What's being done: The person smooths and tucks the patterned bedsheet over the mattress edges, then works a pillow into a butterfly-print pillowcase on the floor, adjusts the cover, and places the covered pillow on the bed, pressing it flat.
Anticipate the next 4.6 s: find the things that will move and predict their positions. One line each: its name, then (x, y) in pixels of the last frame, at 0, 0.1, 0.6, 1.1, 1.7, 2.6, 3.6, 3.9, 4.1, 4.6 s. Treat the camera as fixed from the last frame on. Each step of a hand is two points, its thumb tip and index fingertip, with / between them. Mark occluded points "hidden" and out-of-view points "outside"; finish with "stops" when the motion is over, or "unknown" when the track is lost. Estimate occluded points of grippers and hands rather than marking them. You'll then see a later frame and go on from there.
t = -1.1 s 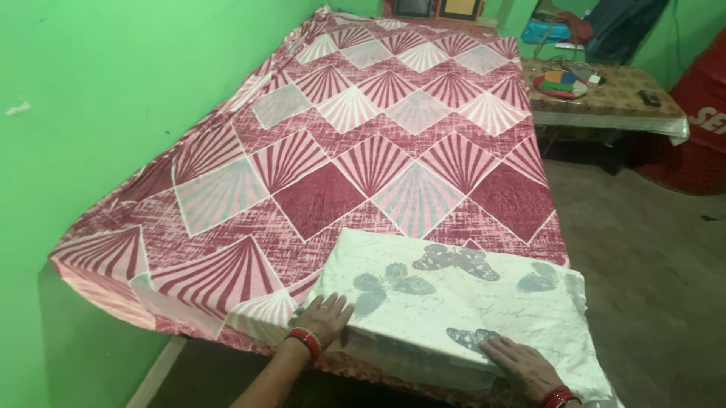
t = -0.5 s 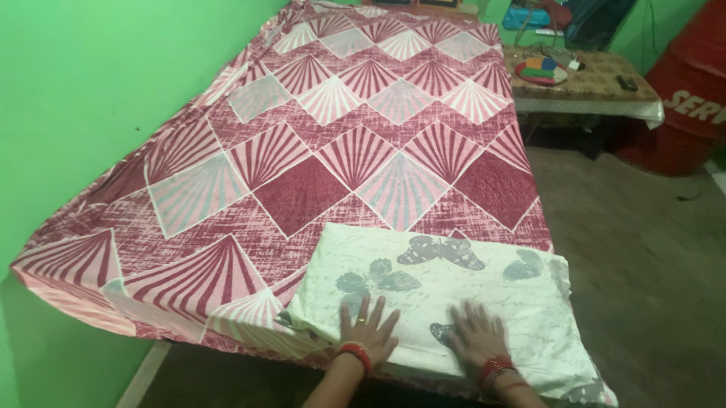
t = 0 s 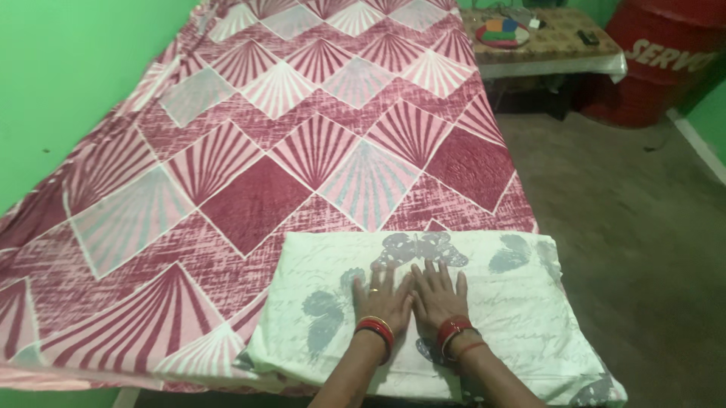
left hand: (411, 300)/(406, 271) (399, 293)/(388, 267) (374, 256)/(360, 236) (360, 240)/(343, 228) (363, 282)/(346, 259) (343, 341)/(326, 308) (331, 370)/(309, 305) (283, 343)/(279, 327) (274, 327)/(273, 320) (257, 338)/(259, 329)
right hand: (414, 295)/(418, 267) (419, 288)/(426, 262) (467, 255)/(480, 237) (475, 237)/(487, 222) (494, 284)/(508, 261) (464, 346)/(470, 310) (406, 333)/(417, 298) stops

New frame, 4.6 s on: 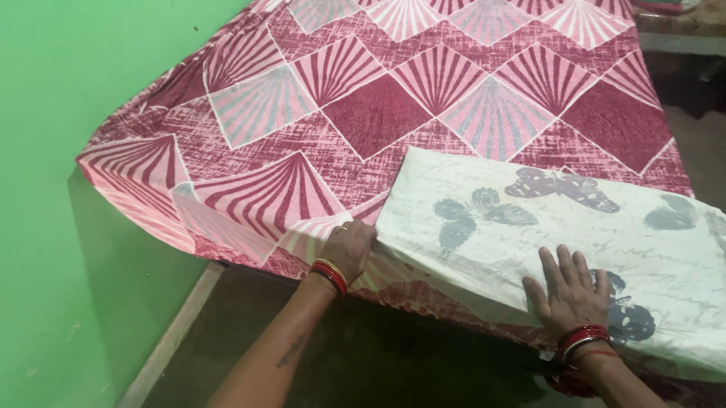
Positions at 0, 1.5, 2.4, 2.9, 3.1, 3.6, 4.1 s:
pillow in butterfly-print pillowcase: (561, 256) (565, 261) (547, 251) (555, 252) (556, 249) (540, 257) (552, 262)
left hand: (366, 243)/(370, 235) (443, 251)/(429, 219) (685, 334)/(686, 318) (709, 349)/(695, 322) (698, 330)/(696, 313) (696, 356)/(695, 346) (595, 286)/(576, 249)
right hand: (528, 282)/(546, 249) (523, 285)/(542, 252) (722, 370)/outside outside outside (717, 353)/outside (629, 303)/(656, 276)

